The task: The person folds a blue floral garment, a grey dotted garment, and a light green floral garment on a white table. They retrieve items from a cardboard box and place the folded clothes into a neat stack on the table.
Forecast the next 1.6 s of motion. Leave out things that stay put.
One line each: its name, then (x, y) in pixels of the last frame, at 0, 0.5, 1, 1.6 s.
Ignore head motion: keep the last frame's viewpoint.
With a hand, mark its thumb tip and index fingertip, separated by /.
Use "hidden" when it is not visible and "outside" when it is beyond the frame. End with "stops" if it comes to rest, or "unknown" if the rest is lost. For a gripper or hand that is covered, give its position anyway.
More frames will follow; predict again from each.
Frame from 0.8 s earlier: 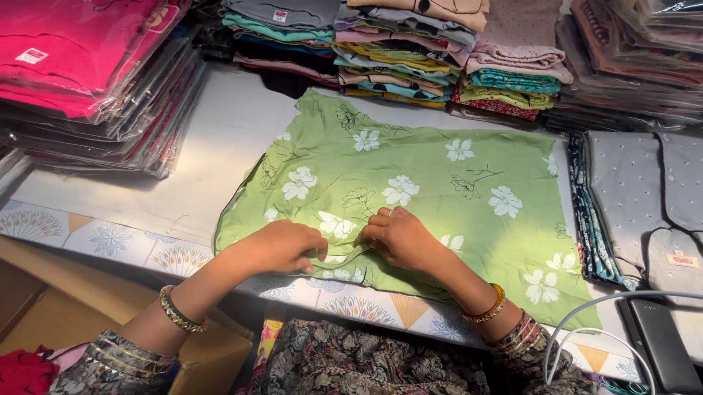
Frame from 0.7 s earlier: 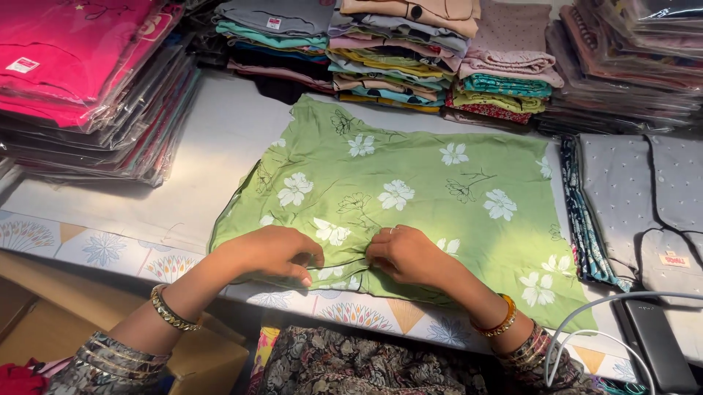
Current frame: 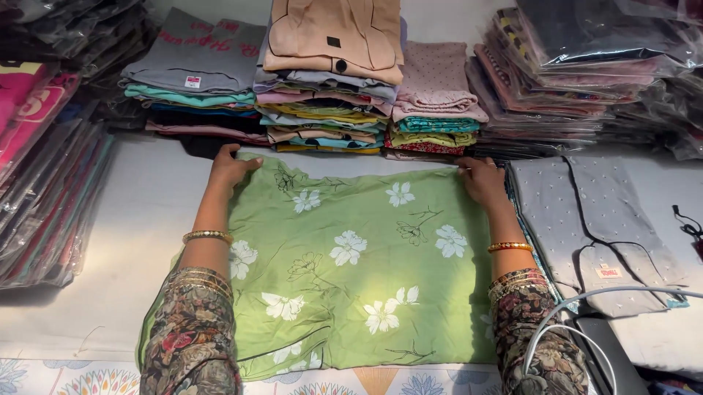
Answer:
light green floral garment: (341, 269) (344, 276) (345, 288) (354, 283)
left hand: (260, 161)/(238, 146) (231, 179)/(230, 129) (204, 271)/(188, 195) (200, 234)/(208, 221)
right hand: (461, 171)/(459, 161) (492, 204)/(489, 193) (508, 272)/(500, 259) (494, 228)/(484, 216)

